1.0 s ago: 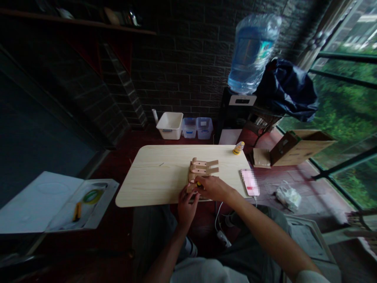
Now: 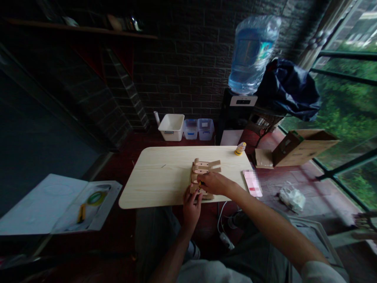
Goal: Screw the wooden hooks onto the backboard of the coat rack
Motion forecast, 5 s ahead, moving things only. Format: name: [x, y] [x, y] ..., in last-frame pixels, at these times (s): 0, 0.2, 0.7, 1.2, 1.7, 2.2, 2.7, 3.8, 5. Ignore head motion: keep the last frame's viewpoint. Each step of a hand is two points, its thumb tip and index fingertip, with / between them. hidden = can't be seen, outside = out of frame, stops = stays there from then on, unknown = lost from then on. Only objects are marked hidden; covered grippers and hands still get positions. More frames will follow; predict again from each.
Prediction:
stubby yellow and black screwdriver: [200, 183] [203, 178] [206, 176] [205, 176] [205, 178] hidden hidden hidden [203, 180]
left hand: [201, 197]/[200, 191] [203, 192]/[202, 187] [205, 188]/[204, 184] [204, 188]/[204, 183] [204, 187]/[203, 183] [204, 187]/[204, 184] [203, 187]/[203, 183] [202, 188]/[202, 182] [201, 189]/[200, 182]
right hand: [201, 185]/[199, 183] [203, 180]/[202, 178] [208, 178]/[207, 176] [205, 179]/[207, 175] [206, 180]/[206, 174] [204, 180]/[204, 174] [204, 179]/[204, 175] [200, 179]/[201, 177] [203, 185]/[199, 178]

